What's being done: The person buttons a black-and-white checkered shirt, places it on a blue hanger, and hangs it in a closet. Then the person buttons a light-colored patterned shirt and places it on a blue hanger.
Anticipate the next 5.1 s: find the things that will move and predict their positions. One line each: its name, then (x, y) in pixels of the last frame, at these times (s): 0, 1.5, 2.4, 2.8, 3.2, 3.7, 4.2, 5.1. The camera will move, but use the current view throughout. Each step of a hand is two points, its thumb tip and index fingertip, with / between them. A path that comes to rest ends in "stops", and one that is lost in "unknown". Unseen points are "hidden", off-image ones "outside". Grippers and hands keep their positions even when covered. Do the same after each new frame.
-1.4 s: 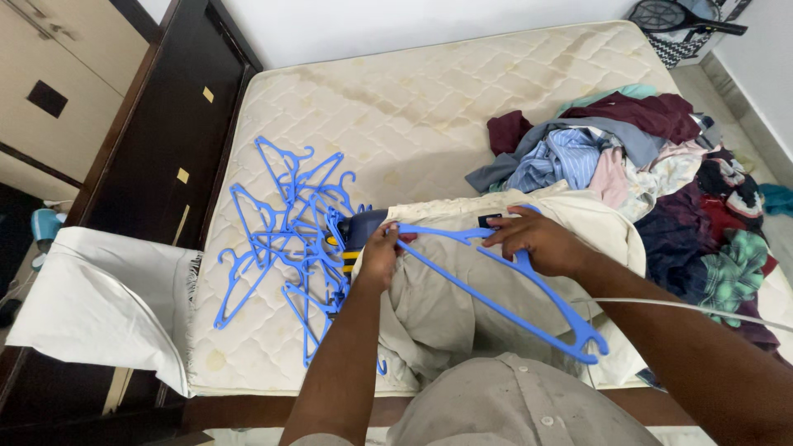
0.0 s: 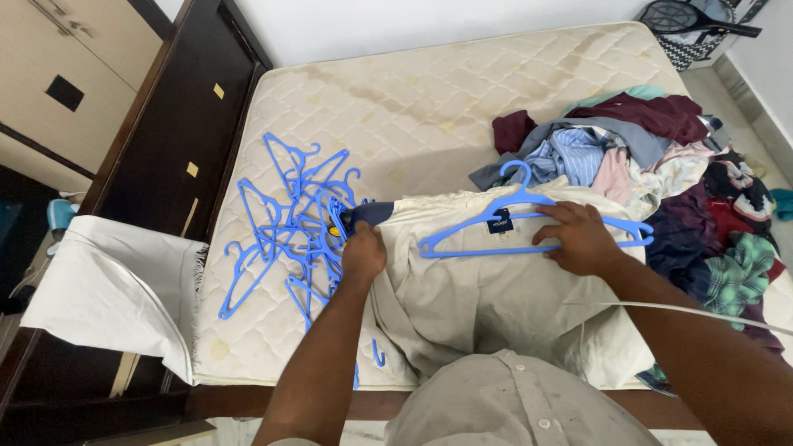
blue plastic hanger: (525, 219) (488, 208) (484, 207) (482, 203) (479, 199) stops
left hand: (378, 229)/(368, 231) (436, 247)/(419, 224) (452, 245)/(454, 241) (445, 242)/(454, 235) (447, 240)/(455, 229) (445, 239)/(457, 230) (447, 234)/(459, 225) (457, 233)/(456, 229)
right hand: (549, 260)/(535, 243) (501, 250)/(499, 228) (619, 211)/(628, 215) (641, 179)/(646, 188) (575, 233)/(580, 228) (578, 227)/(610, 216) (563, 239)/(561, 224) (518, 343)/(514, 342)

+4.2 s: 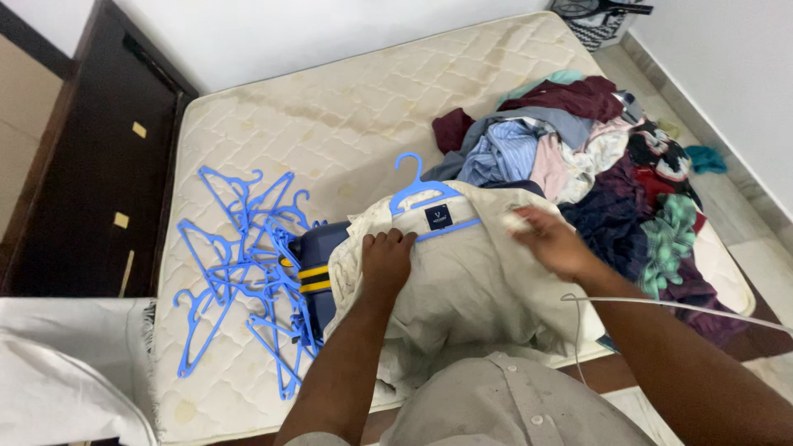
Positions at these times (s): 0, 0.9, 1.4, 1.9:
left hand: (402, 246)/(412, 236) (411, 244)/(410, 240) (398, 241)/(389, 225) (355, 220)/(347, 220)
right hand: (512, 233)/(508, 218) (489, 340)/(486, 340) (471, 262)/(463, 231) (473, 245)/(473, 228)

